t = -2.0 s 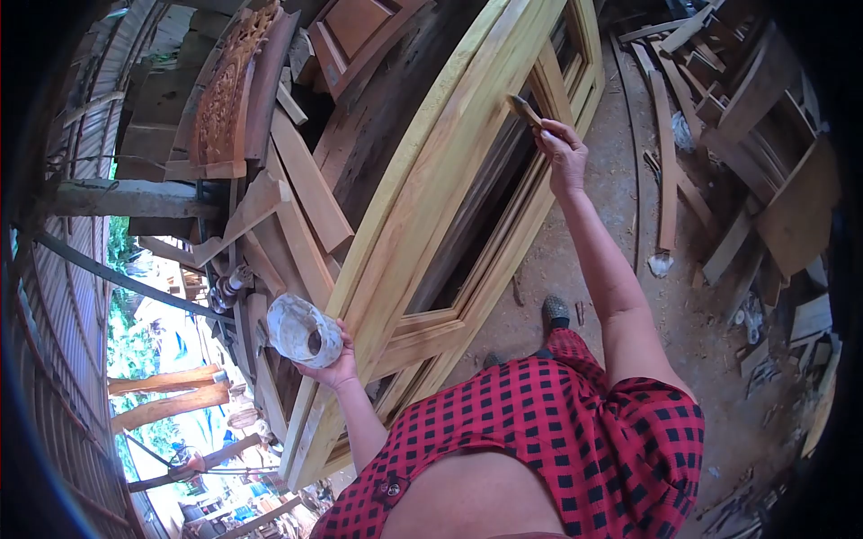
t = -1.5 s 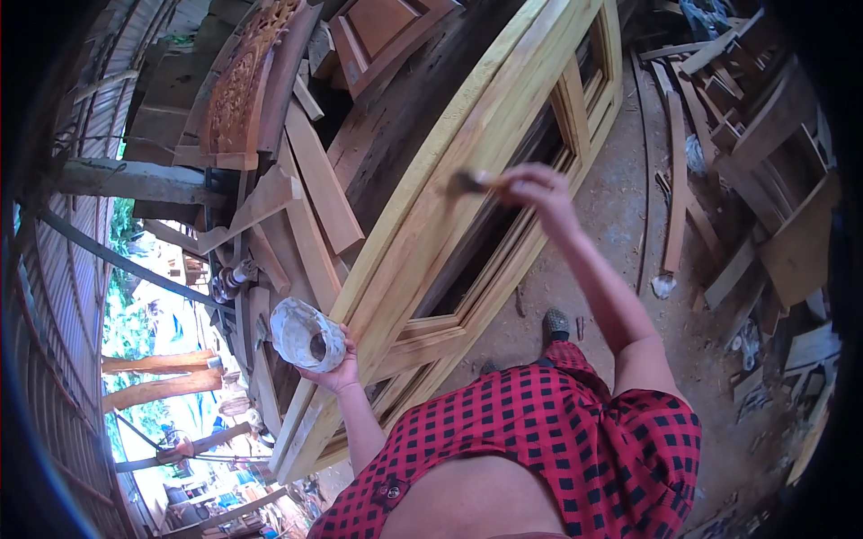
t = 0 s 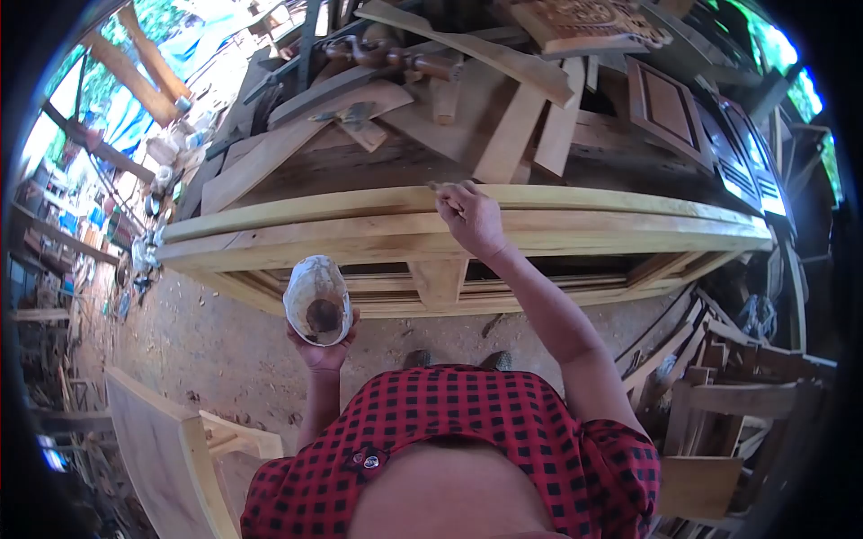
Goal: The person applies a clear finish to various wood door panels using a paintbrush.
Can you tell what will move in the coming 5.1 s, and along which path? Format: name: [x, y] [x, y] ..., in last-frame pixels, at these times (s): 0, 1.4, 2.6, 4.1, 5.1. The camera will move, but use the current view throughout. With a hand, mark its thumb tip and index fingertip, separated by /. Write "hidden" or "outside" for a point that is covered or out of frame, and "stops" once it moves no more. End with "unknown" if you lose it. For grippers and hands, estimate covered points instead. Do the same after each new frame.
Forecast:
paintbrush with wooden handle: [442, 189] [508, 211] [661, 263] [711, 266] [730, 259]
white plastic cup of finish: [318, 300] [302, 322] [510, 338] [607, 264] [689, 260]
left hand: [284, 323]/[324, 294] [272, 331]/[307, 319] [490, 338]/[517, 332] [599, 262]/[611, 262] [691, 256]/[688, 259]
right hand: [449, 199]/[450, 196] [539, 199]/[537, 196] [647, 284]/[654, 278] [700, 278]/[705, 271] [725, 272]/[727, 268]

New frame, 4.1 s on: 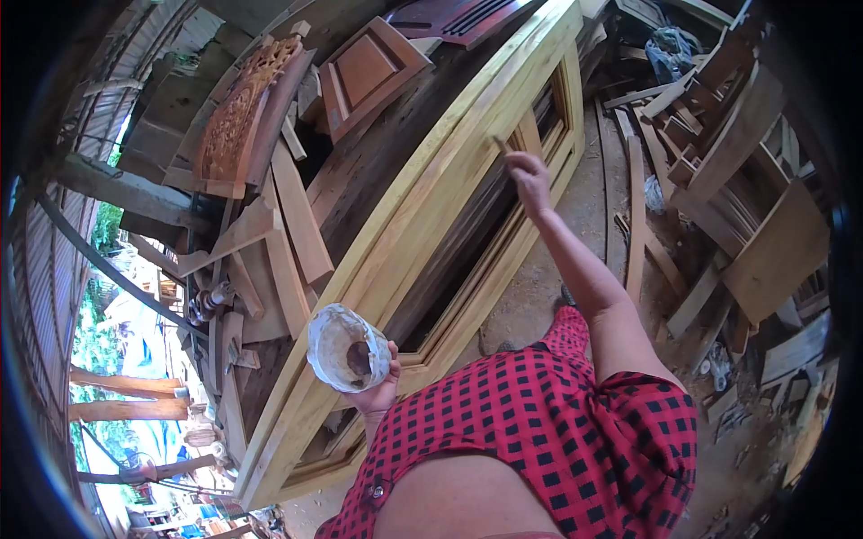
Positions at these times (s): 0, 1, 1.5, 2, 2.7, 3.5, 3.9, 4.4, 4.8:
paintbrush with wooden handle: [504, 148] [531, 97] [533, 68] [516, 116] [556, 155] [559, 176] [558, 190] [571, 184] [567, 194]
white plastic cup of finish: [349, 349] [424, 229] [433, 225] [454, 199] [494, 226] [522, 232] [535, 223] [534, 245] [556, 278]
left hand: [332, 366]/[358, 337] [403, 242]/[431, 221] [411, 241]/[441, 220] [438, 208]/[461, 192] [475, 219]/[502, 220] [499, 218]/[520, 224] [513, 212]/[527, 219] [514, 235]/[530, 241] [535, 265]/[551, 272]
right hand: [509, 174]/[505, 163] [541, 116]/[538, 109] [553, 79]/[548, 72] [536, 135]/[533, 128] [569, 152]/[565, 152] [574, 177]/[572, 177] [564, 190]/[563, 190] [588, 181]/[586, 183] [576, 195]/[575, 195]

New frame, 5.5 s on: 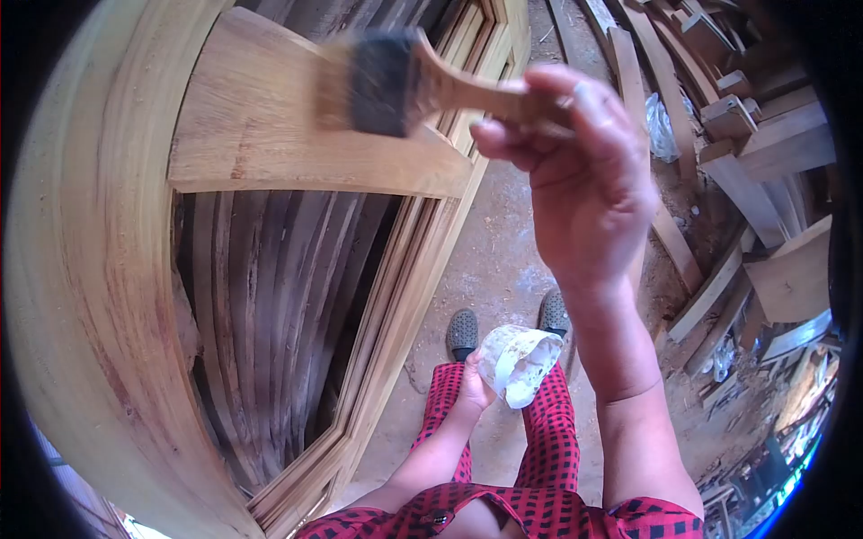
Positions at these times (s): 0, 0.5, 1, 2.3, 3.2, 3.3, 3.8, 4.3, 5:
paintbrush with wooden handle: [425, 86] [469, 185] [479, 197] [505, 83] [525, 42] [517, 75] [521, 54] [491, 178] [529, 70]
white plastic cup of finish: [518, 364] [530, 382] [527, 378] [549, 363] [547, 350] [549, 350] [551, 352] [551, 361] [540, 347]
left hand: [479, 351]/[506, 337] [499, 359]/[516, 357] [500, 357]/[513, 359] [525, 339]/[537, 340] [522, 326]/[534, 329] [523, 326]/[536, 330] [525, 329]/[535, 332] [527, 339]/[539, 340] [514, 325]/[528, 327]
right hand: [596, 103]/[536, 69] [515, 188]/[506, 180] [509, 193]/[504, 193] [561, 96]/[546, 97] [555, 52]/[550, 44] [540, 84]/[535, 76] [551, 66]/[544, 58] [518, 170]/[512, 167] [542, 77]/[541, 74]

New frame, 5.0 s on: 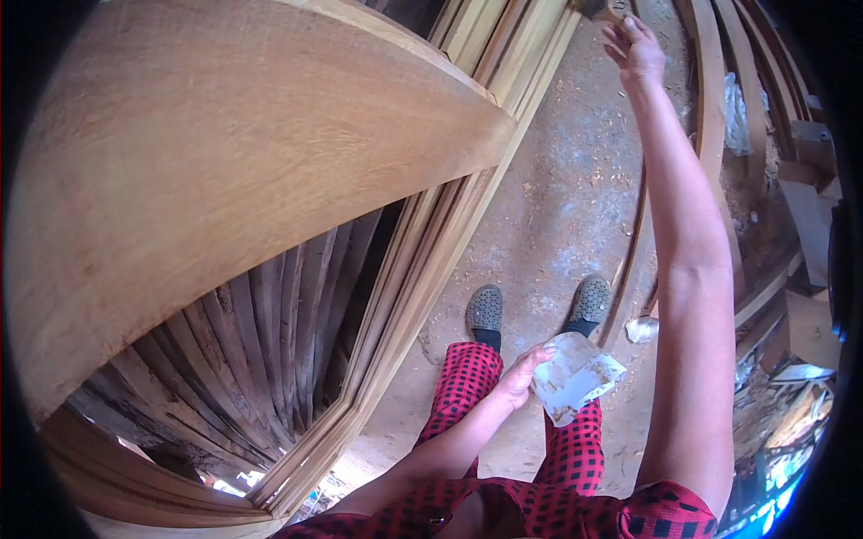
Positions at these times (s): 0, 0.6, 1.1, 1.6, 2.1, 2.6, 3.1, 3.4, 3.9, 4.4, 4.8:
paintbrush with wooden handle: [603, 9] [506, 211] [498, 220] [496, 236] [423, 398] [508, 497] [468, 536] [427, 424] [377, 419] [377, 406] [467, 274]
white plastic cup of finish: [574, 376] [583, 389] [575, 405] [566, 421] [545, 431] [522, 451] [464, 483] [450, 475] [505, 460] [504, 452] [510, 445]
left hand: [549, 349]/[564, 344] [565, 363]/[576, 356] [566, 377]/[577, 368] [557, 393]/[569, 389] [528, 408]/[547, 400] [470, 448]/[503, 427] [426, 483]/[454, 466] [422, 476]/[441, 457] [483, 452]/[497, 443] [481, 445]/[497, 436] [484, 439]/[498, 429]
right hand: [622, 22]/[619, 18] [516, 209]/[513, 199] [503, 242]/[505, 225] [516, 271]/[512, 252] [460, 422]/[450, 408] [524, 511]/[528, 501] outside [447, 445]/[445, 426] [392, 428]/[385, 426] [400, 411]/[394, 412] [476, 288]/[478, 269]

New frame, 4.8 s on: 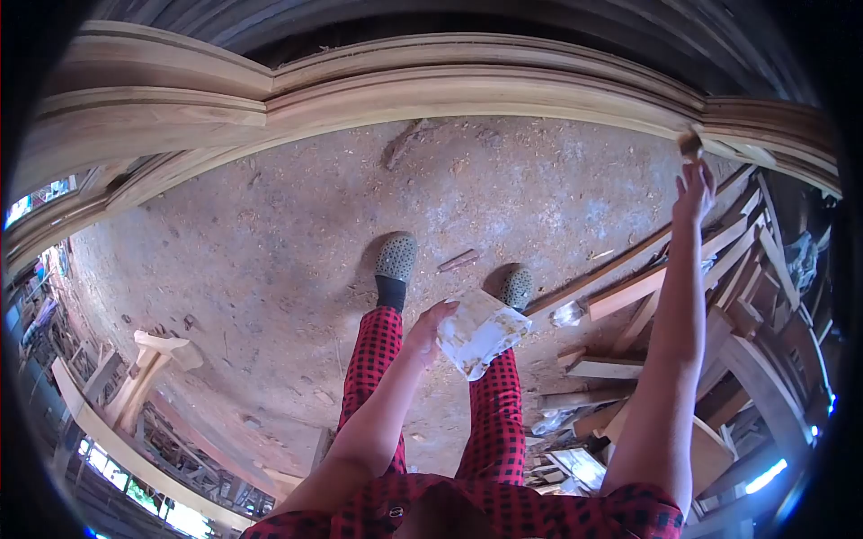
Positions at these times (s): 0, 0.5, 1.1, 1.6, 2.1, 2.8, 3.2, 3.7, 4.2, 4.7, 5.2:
paintbrush with wooden handle: [692, 150] [487, 113] [263, 90] [643, 96] [411, 65] [708, 110] [587, 82] [254, 160] [521, 127] [239, 181] [258, 170]
white plastic cup of finish: [480, 333] [476, 329] [474, 322] [457, 314] [471, 317] [486, 314] [467, 309] [425, 311] [371, 297] [278, 306] [267, 305]
left hand: [447, 303]/[460, 302] [455, 301]/[464, 300] [441, 301]/[454, 294] [425, 294]/[439, 288] [437, 293]/[450, 287] [456, 290]/[464, 285] [433, 287]/[447, 281] [387, 297]/[405, 283] [330, 303]/[355, 283] [259, 332]/[269, 295] [256, 333]/[261, 301]
right hand: [694, 162]/[696, 156] [460, 134]/[472, 121] [281, 114]/[277, 99] [636, 111]/[638, 92] [440, 102]/[432, 85] [706, 118]/[710, 109] [572, 103]/[577, 82] [289, 192]/[276, 184] [513, 132]/[525, 128] [245, 206]/[243, 198] [285, 190]/[272, 182]

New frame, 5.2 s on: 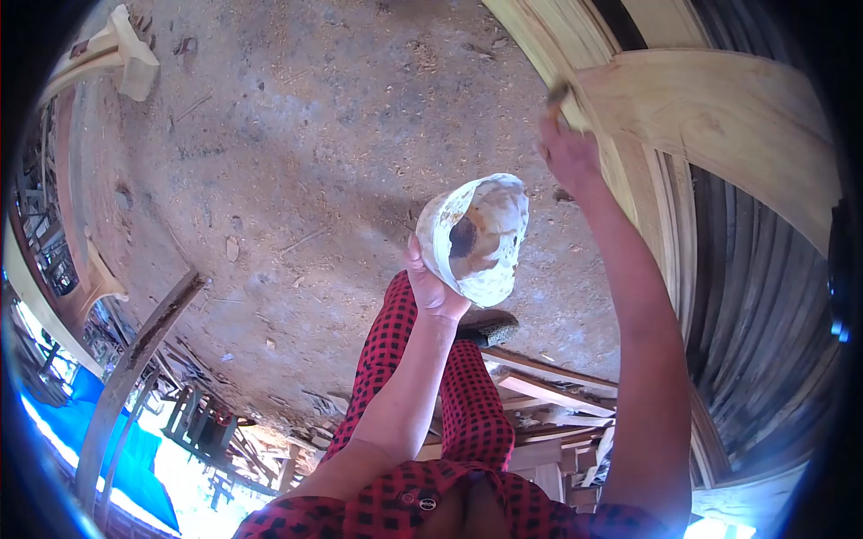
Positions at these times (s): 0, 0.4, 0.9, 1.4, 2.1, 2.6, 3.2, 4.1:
paintbrush with wooden handle: [556, 101] [563, 130] [605, 161] [639, 148] [716, 163] [673, 115] [638, 262] [628, 271]
white plastic cup of finish: [473, 239] [475, 234] [488, 241] [502, 245] [493, 245] [498, 246] [526, 274] [558, 300]
left hand: [409, 237]/[449, 212] [407, 236]/[451, 207] [423, 238]/[467, 213] [440, 239]/[483, 216] [431, 240]/[473, 218] [436, 241]/[478, 218] [481, 261]/[517, 249] [551, 283]/[563, 277]
right hand: [545, 144]/[547, 124] [551, 157]/[552, 146] [586, 203]/[592, 191] [629, 189]/[636, 170] [693, 239]/[703, 195] [636, 180]/[647, 157] [633, 280]/[641, 271] [637, 289]/[632, 280]

